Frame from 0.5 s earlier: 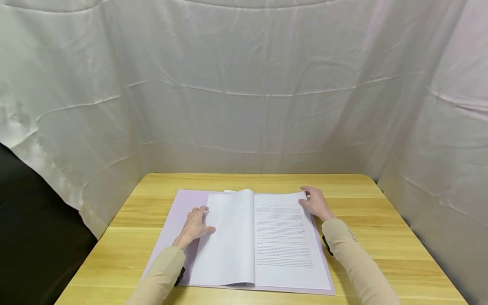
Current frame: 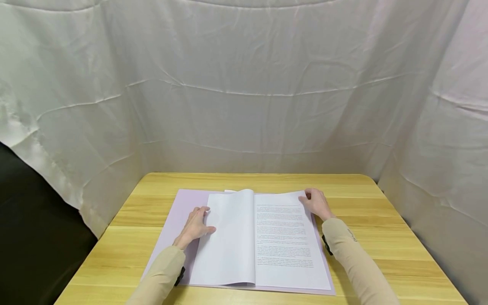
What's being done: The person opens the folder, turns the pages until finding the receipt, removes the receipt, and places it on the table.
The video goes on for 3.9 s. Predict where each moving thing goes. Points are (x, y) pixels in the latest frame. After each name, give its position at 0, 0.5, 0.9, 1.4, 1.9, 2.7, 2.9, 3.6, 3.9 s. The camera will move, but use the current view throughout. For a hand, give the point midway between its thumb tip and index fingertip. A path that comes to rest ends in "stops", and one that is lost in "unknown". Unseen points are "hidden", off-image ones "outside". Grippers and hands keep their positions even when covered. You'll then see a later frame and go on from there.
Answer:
left hand: (213, 219) (214, 219) (214, 220) (214, 219) (216, 218) (220, 217) (222, 218) (228, 213) (231, 210)
right hand: (302, 198) (302, 194) (303, 187) (304, 189) (302, 187) (306, 189) (305, 189) (298, 191) (293, 193)

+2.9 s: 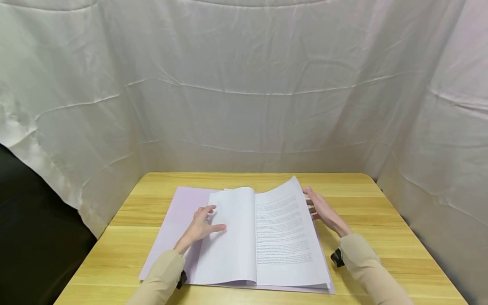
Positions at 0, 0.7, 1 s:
left hand: (222, 217) (228, 213) (231, 210)
right hand: (304, 189) (298, 190) (293, 192)

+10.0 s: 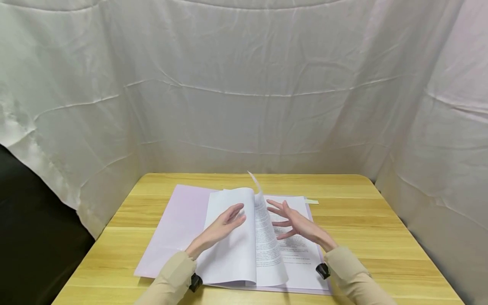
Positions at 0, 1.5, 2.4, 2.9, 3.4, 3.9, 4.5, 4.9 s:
white printed page: (266, 232) (242, 233) (225, 236) stops
left hand: (245, 211) (225, 212) (212, 216) (218, 222) (225, 223) unknown
right hand: (276, 201) (281, 214) (288, 215) (291, 207) (292, 203) (293, 200) (299, 195) (301, 194)

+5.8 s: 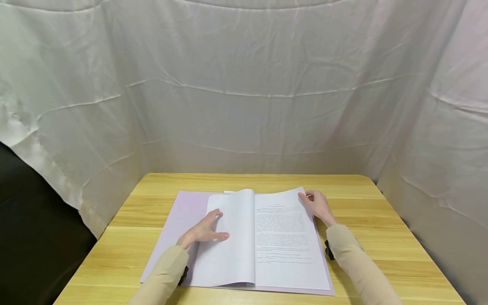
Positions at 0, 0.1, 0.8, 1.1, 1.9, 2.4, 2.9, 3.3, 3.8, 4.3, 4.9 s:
white printed page: (286, 237) (286, 237) (287, 235) (287, 234) (285, 232) (279, 231) (271, 232) (268, 232) (268, 231) (265, 231) (258, 231)
right hand: (302, 196) (301, 195) (303, 195) (303, 197) (300, 197) (295, 197) (285, 200) (280, 201) (278, 204) (275, 206) unknown

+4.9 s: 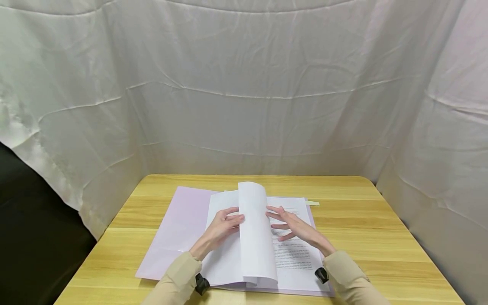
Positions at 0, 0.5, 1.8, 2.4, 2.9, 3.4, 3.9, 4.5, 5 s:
white printed page: (258, 232) (247, 232) (227, 238) stops
left hand: (244, 213) (233, 214) (213, 219) (217, 221) (222, 224) stops

